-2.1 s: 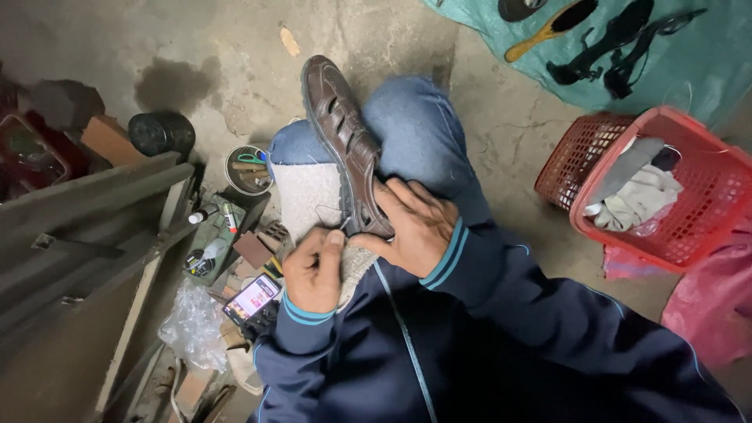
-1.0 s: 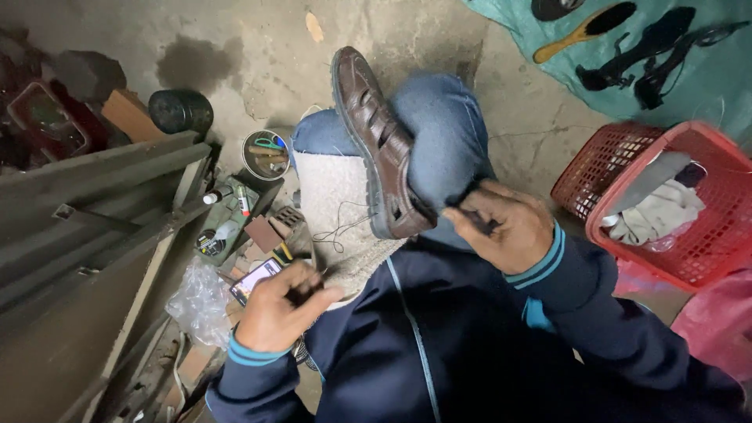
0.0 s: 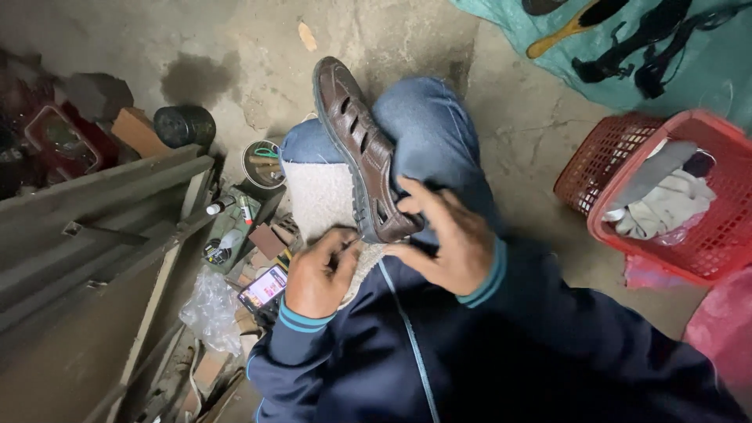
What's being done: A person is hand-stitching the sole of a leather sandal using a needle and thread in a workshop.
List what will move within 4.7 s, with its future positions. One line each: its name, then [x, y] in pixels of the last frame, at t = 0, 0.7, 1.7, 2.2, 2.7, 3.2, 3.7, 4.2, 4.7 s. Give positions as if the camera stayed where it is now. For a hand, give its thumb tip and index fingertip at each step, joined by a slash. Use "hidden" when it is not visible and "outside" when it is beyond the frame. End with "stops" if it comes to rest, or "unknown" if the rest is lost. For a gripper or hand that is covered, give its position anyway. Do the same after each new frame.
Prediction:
brown leather sandal: [367, 150] [363, 147] [352, 145] [353, 144] [354, 144] [352, 143] [352, 143] [351, 143] [353, 137]
stitching awl needle: [336, 257] [319, 248] hidden hidden [294, 238] [313, 243] [331, 249] [341, 245] [341, 251]
dark stitching thread: [336, 226] [308, 203] [311, 201] [309, 201] [310, 201] [307, 202] [306, 201] [306, 200] [312, 198]
left hand: [354, 243]/[359, 237] [337, 234]/[337, 239] [353, 226]/[357, 230] [347, 227]/[354, 228] [309, 238]/[308, 220] [333, 223]/[345, 214] [338, 228]/[333, 244] [333, 224]/[343, 223] [360, 226]/[367, 235]
right hand: [383, 246]/[401, 178] [380, 234]/[387, 172] [358, 236]/[362, 172] [358, 236]/[357, 176] [353, 237]/[357, 175] [353, 238]/[354, 179] [350, 236]/[352, 175] [351, 234]/[353, 174] [360, 227]/[354, 177]

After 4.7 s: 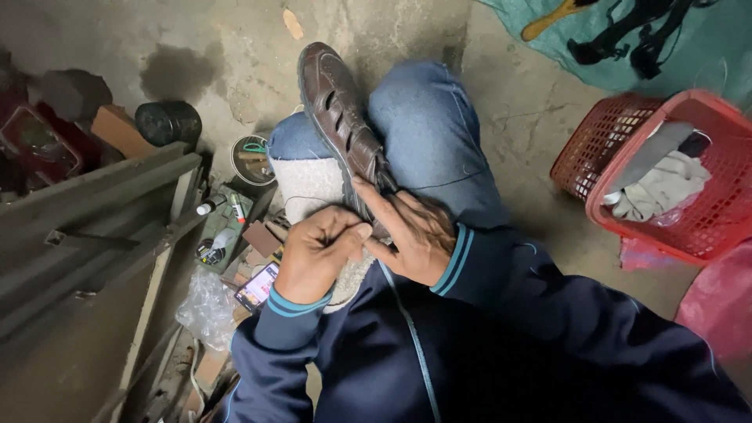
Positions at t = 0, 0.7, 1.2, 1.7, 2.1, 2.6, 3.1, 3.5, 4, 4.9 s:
brown leather sandal: [348, 133] [349, 133] [349, 142] [356, 142] [358, 144] [355, 148] [366, 142] [368, 141] [379, 141] [345, 121]
stitching awl needle: [341, 253] [340, 261] [319, 278] [294, 298] hidden hidden hidden hidden hidden [303, 251]
dark stitching thread: [308, 199] [310, 198] [310, 203] [321, 213] [329, 221] [338, 229] [318, 251] [446, 207] [457, 198] [338, 247]
left hand: [360, 226]/[367, 235] [346, 231]/[343, 264] [336, 215]/[335, 218] [325, 294]/[316, 302] [144, 360]/[156, 388] [259, 279]/[253, 268] [376, 242]/[391, 242] [382, 237]/[399, 233] [403, 233]/[415, 228] [306, 266]/[301, 239]
right hand: [360, 227]/[352, 176] [361, 228]/[345, 175] [367, 243]/[385, 181] [404, 211]/[396, 193] [409, 215]/[392, 190] [406, 217]/[420, 210] [443, 196]/[463, 200] [539, 184]/[536, 209] [529, 134]/[533, 165] [370, 216]/[377, 187]

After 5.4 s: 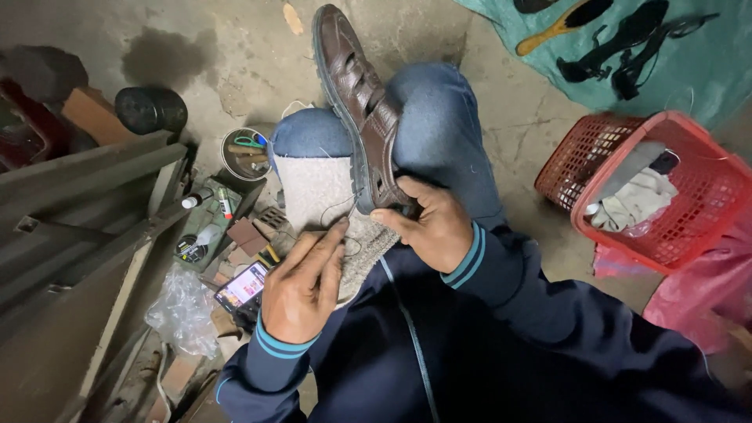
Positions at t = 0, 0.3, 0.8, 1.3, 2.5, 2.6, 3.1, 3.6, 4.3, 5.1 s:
brown leather sandal: [365, 112] [365, 112] [364, 112] [365, 111] [365, 110] [365, 110] [367, 110] [366, 110] [366, 109] [352, 145]
stitching awl needle: hidden hidden hidden [356, 206] [357, 204] [357, 204] hidden hidden hidden [313, 226]
left hand: [336, 251]/[345, 223] [340, 246]/[349, 217] [329, 253]/[346, 216] [334, 245]/[353, 222] [327, 239]/[358, 206] [326, 239]/[356, 208] [336, 237]/[362, 210] [341, 234]/[371, 209] [356, 219]/[381, 192] [302, 234]/[306, 229]
right hand: [374, 213]/[382, 208] [372, 211]/[379, 201] [371, 211]/[395, 211] [376, 211]/[387, 187] [374, 208]/[394, 180] [373, 208]/[392, 181] [379, 206]/[392, 183] [382, 210]/[394, 182] [372, 213]/[390, 175] [390, 183]/[393, 160]

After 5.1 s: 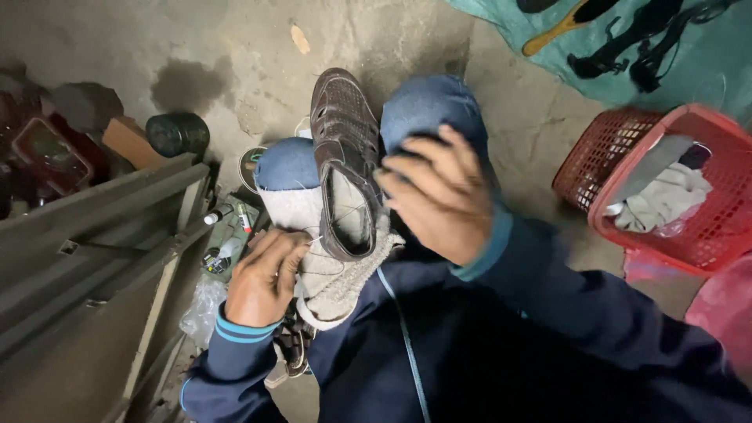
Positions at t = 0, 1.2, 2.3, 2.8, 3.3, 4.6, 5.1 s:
brown leather sandal: [345, 162] [357, 160] [370, 165] [378, 169] [378, 169] [372, 171] [365, 163]
stitching awl needle: [311, 241] hidden hidden [334, 277] [308, 285] [343, 282] [350, 321]
dark stitching thread: [323, 268] [347, 264] hidden [351, 240] [343, 236] [433, 221] [329, 246]
left hand: [300, 248]/[306, 243] [335, 239]/[335, 248] [355, 255]/[301, 283] [363, 281]/[329, 279] [337, 265]/[334, 263] [375, 265]/[380, 269] [363, 289]/[346, 325]
right hand: [381, 198]/[381, 177] [374, 217]/[355, 212] [406, 216]/[386, 218] [532, 150]/[504, 143] [421, 238]/[428, 190] [471, 182]/[461, 165] [365, 253]/[390, 228]

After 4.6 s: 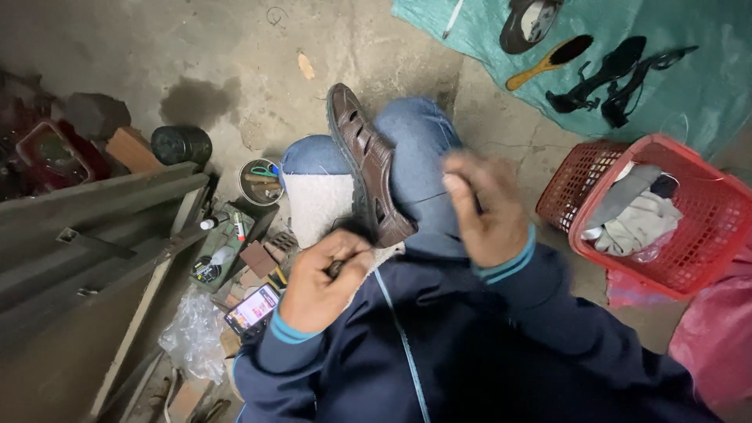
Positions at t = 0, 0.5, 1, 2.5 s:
stitching awl needle: [336, 267] [341, 306] [316, 290] [336, 266]
dark stitching thread: [421, 200] [324, 233] [323, 233] [433, 204]
left hand: [367, 252]/[371, 255] [354, 277]/[336, 309] [334, 265]/[315, 297] [365, 259]/[344, 215]
right hand: [455, 174]/[447, 158] [357, 248]/[382, 225] [376, 252]/[379, 225] [533, 143]/[515, 183]

